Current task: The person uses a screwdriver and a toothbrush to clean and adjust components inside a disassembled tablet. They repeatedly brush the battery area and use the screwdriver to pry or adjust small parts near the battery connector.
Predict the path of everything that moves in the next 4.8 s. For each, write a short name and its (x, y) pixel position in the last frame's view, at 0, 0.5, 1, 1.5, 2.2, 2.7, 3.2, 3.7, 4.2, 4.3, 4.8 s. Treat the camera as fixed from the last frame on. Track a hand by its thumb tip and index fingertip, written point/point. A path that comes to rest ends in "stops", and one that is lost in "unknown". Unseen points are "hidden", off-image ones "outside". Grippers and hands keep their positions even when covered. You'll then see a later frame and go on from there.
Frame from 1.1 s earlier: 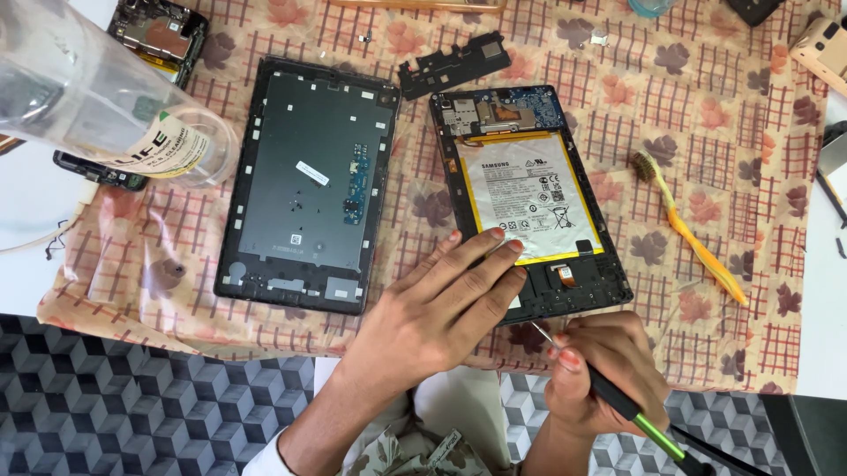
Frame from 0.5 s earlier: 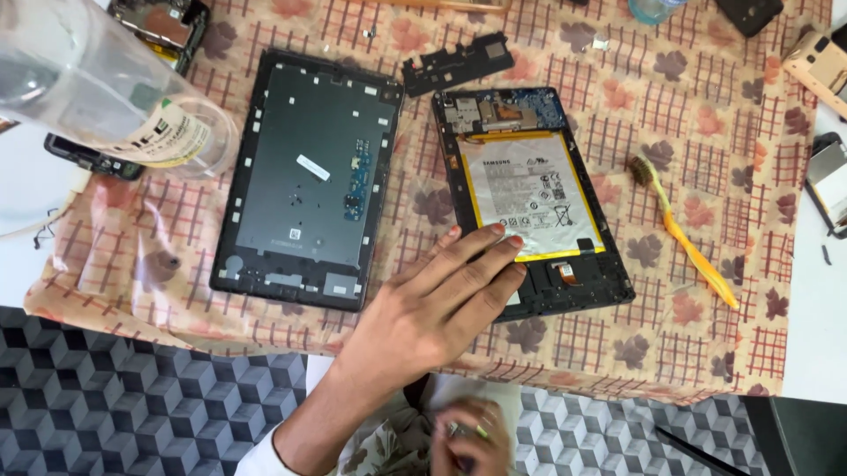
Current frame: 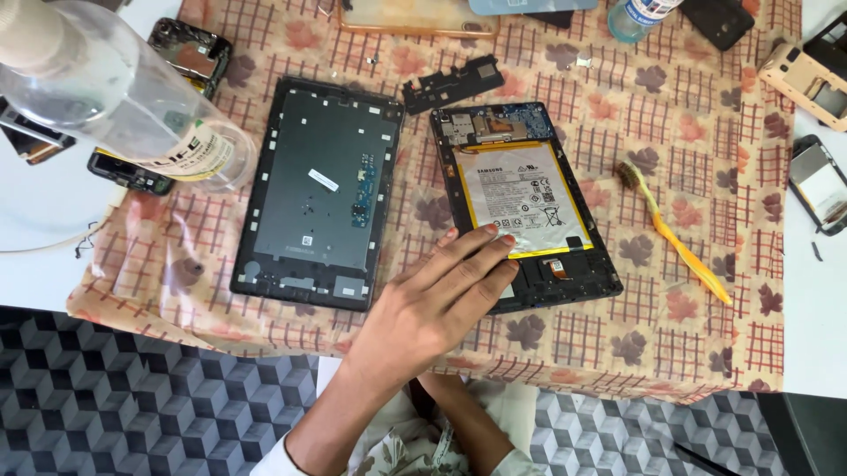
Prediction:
black and green screwdriver: hidden hidden hidden (614, 393) (631, 272) (631, 272) (631, 272) (631, 272) (631, 272) (631, 272) (638, 300)
yellow toothbrush: (670, 234) (670, 234) (670, 234) (670, 234) (719, 225) (623, 333) (595, 325) (610, 313) (675, 220) (648, 200) (656, 245)
right hand: (393, 336)/(398, 302) (389, 331)/(391, 298) (503, 441)/(500, 440) (579, 335)/(624, 335) (705, 248)/(712, 232) (601, 320)/(608, 311) (596, 322)/(595, 327) (591, 309)/(589, 311) (686, 261)/(691, 210) (676, 277)/(669, 218) (655, 271)/(655, 257)

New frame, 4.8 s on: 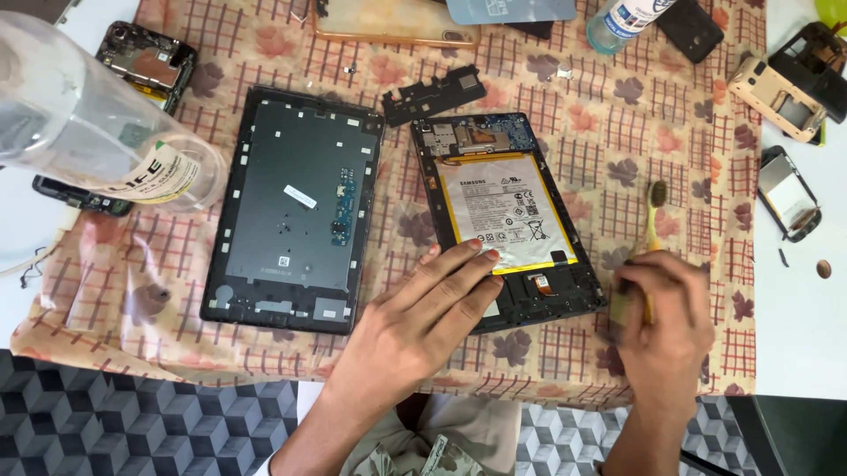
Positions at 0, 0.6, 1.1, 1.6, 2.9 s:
black and green screwdriver: (618, 313) (604, 394) (547, 427) (551, 429) (554, 423)
right hand: (632, 283)/(632, 269) (573, 385)/(578, 349) (525, 379)/(537, 357) (527, 367)/(533, 348) (525, 367)/(532, 349)

